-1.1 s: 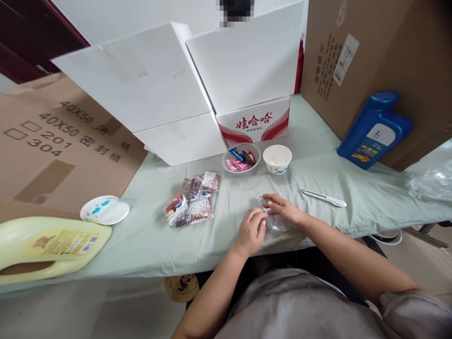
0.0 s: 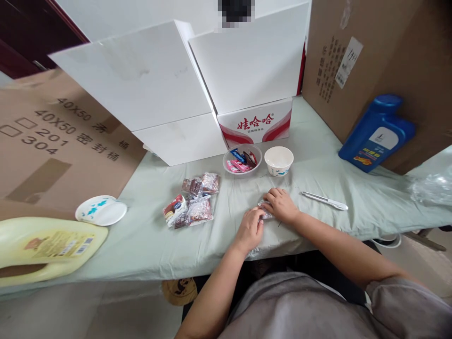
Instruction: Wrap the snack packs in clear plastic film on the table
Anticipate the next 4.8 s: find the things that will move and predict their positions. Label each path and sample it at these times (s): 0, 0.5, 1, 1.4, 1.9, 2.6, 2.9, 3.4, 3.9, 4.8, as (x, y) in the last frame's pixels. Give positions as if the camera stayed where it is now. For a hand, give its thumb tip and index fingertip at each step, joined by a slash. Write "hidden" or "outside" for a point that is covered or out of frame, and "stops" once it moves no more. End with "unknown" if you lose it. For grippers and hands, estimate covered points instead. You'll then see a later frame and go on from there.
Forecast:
clear plastic film: (265, 209) (267, 208) (279, 162) stops
orange cookie snack pack: (200, 211) (200, 211) (200, 211) (200, 211) (200, 211) (200, 211) (202, 210) (250, 218) (250, 215) (252, 214)
clear plastic film: (200, 211) (200, 211) (200, 211) (200, 211) (200, 211) (200, 211) (202, 210) (250, 216) stops
white utility knife: (325, 201) (325, 201) (325, 201) (325, 201) (325, 201) (325, 201) (325, 201) (325, 201) (317, 199) (305, 207)
left hand: (260, 221)/(267, 215) (262, 219)/(265, 216) (262, 218)/(264, 216) (262, 218)/(265, 217) (260, 216)/(264, 217) (227, 219)/(229, 208) (201, 221)/(205, 210) (249, 226)/(246, 214) (245, 226)/(234, 212) (246, 225)/(243, 223)
right hand: (262, 203)/(265, 199) (267, 198)/(264, 196) (282, 144)/(281, 147) (277, 203)/(274, 204) (275, 213)/(272, 214) (276, 213)/(273, 214) (276, 213)/(273, 214) (274, 215)/(272, 215) (317, 200)/(311, 195) (257, 233)/(253, 211)

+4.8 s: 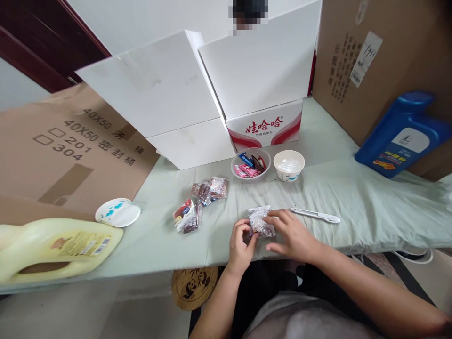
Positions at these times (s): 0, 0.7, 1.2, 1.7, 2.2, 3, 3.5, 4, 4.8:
orange cookie snack pack: (261, 222) (264, 222) (265, 222) (269, 223) (270, 222) (262, 220) (265, 223) (266, 223) (266, 232)
clear plastic film: (261, 220) (271, 221) (272, 222) (273, 222) (275, 222) (260, 220) (263, 220) (267, 220) (265, 228)
left hand: (255, 233)/(251, 230) (242, 221)/(240, 224) (243, 211)/(244, 213) (232, 212)/(228, 214) (230, 211)/(232, 213) (219, 215)/(220, 217) (248, 232)/(250, 230) (251, 222)/(256, 221) (247, 250)/(253, 256)
right hand: (266, 243)/(262, 219) (293, 215)/(289, 208) (294, 213)/(290, 212) (294, 214)/(290, 213) (298, 212)/(293, 212) (297, 211)/(292, 210) (278, 231)/(273, 229) (285, 213)/(282, 213) (280, 228)/(271, 221)

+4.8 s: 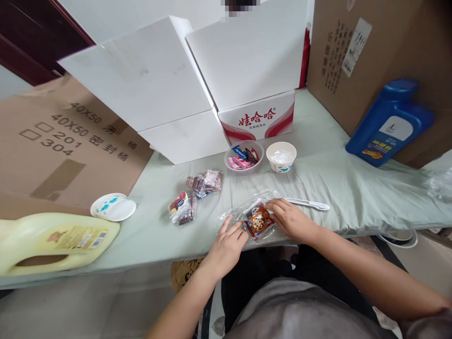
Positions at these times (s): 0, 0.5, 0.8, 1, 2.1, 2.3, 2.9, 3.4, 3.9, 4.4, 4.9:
orange cookie snack pack: (258, 220) (258, 226) (258, 226) (258, 226) (245, 151) (253, 156) stops
clear plastic film: (257, 217) (254, 227) (254, 230) (254, 226) (252, 220) (253, 220) (254, 214) (263, 219) (258, 209) stops
left hand: (240, 237)/(246, 243) (225, 276)/(223, 281) (235, 232)/(243, 226) (228, 211)/(232, 205) (248, 163)/(244, 140) (256, 158)/(253, 146) (240, 220)/(242, 217) (233, 250)/(240, 251) (224, 211)/(223, 209) (229, 212)/(227, 214) (228, 206)/(228, 206)
right hand: (271, 216)/(263, 210) (265, 232)/(265, 198) (266, 237)/(266, 199) (273, 238)/(272, 198) (272, 233)/(271, 198) (272, 232)/(271, 198) (272, 222)/(274, 195) (301, 236)/(294, 233) (289, 202)/(284, 201) (289, 201)/(285, 200) (288, 198)/(283, 197)

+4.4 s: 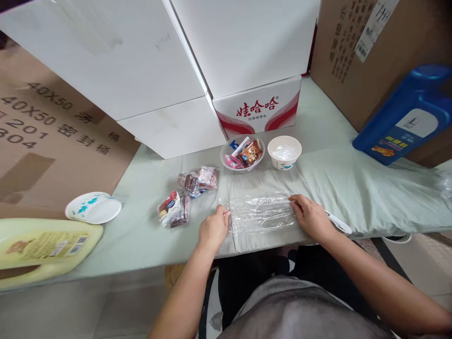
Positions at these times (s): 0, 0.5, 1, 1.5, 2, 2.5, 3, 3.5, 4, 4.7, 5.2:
clear plastic film: (260, 213) (259, 212) (260, 213) (254, 217) (263, 232) (264, 223) (265, 223) (269, 212) (268, 210) (268, 215) (265, 211)
left hand: (227, 213)/(224, 215) (225, 206)/(226, 206) (254, 219)/(255, 213) (215, 225)/(213, 217) (229, 250)/(233, 250) (229, 219)/(229, 216) (261, 236)/(264, 221) (278, 253)/(282, 231) (273, 246)/(279, 232) (263, 220)/(268, 219) (257, 219)/(261, 203)
right hand: (293, 203)/(288, 200) (292, 199)/(286, 197) (285, 201)/(281, 198) (285, 208)/(283, 199) (299, 240)/(292, 237) (294, 213)/(292, 211) (296, 221)/(299, 223) (278, 214)/(268, 211) (267, 199)/(262, 187) (277, 238)/(273, 234) (264, 202)/(268, 203)

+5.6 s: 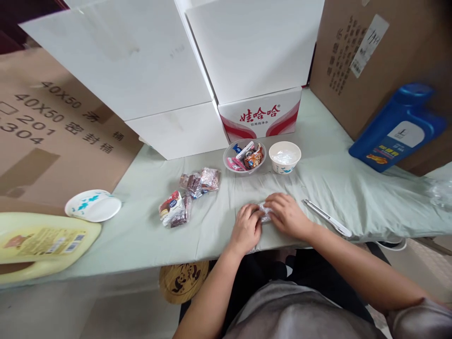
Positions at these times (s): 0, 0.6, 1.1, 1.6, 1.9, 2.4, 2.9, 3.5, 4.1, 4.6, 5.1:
clear plastic film: (265, 212) (283, 161) stops
dark brown snack bar: (190, 182) (190, 182) (190, 182) (192, 184) (213, 194) (258, 212) (261, 209) (260, 210) (259, 211) (260, 207) (259, 199)
clear plastic film: (190, 182) (190, 182) (190, 182) (192, 184) (214, 193) (259, 211) (262, 208) (254, 209) (256, 228) (260, 230) (255, 228)
left hand: (258, 221)/(265, 214) (258, 220)/(263, 217) (259, 221)/(264, 217) (191, 187)/(188, 174) unknown
right hand: (270, 212)/(263, 206) (279, 158)/(280, 162) (293, 191)/(293, 187) (305, 213)/(302, 205) (307, 211)/(301, 203) (277, 217)/(266, 210) (309, 200)/(303, 195) (301, 194)/(297, 188) (293, 247)/(292, 245) (278, 225)/(279, 214) (270, 224)/(271, 195)

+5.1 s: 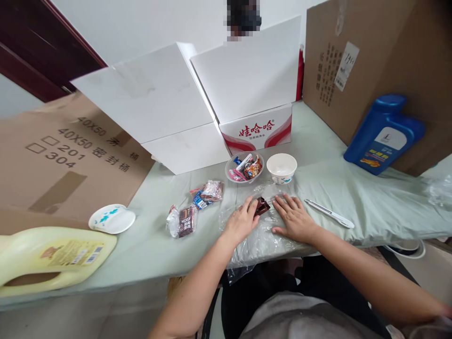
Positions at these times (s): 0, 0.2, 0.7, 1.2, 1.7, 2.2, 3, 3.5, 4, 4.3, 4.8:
dark brown snack bar: (259, 206) (258, 204) (218, 175) (233, 155) (233, 159) stops
clear plastic film: (257, 235) (256, 236) (251, 230) (251, 230) (260, 230) (261, 235) (265, 234) (263, 236) (259, 223) (258, 219) (256, 217)
left hand: (256, 217)/(260, 203) (256, 219)/(265, 207) (218, 183)/(217, 170) (236, 158)/(235, 148) (252, 216)/(254, 212) (251, 221)/(252, 209) (226, 269)/(236, 266) (234, 236)/(238, 239) (224, 230)/(227, 234) (224, 223)/(227, 223) (225, 223)/(226, 224)
right hand: (271, 231)/(271, 202) (271, 229)/(271, 203) (271, 229)/(271, 204) (271, 228)/(271, 204) (271, 227)/(273, 204) (274, 221)/(279, 205) (307, 250)/(298, 249) (293, 243)/(293, 247) (293, 221)/(293, 223) (285, 204)/(284, 203) (285, 203)/(287, 193)

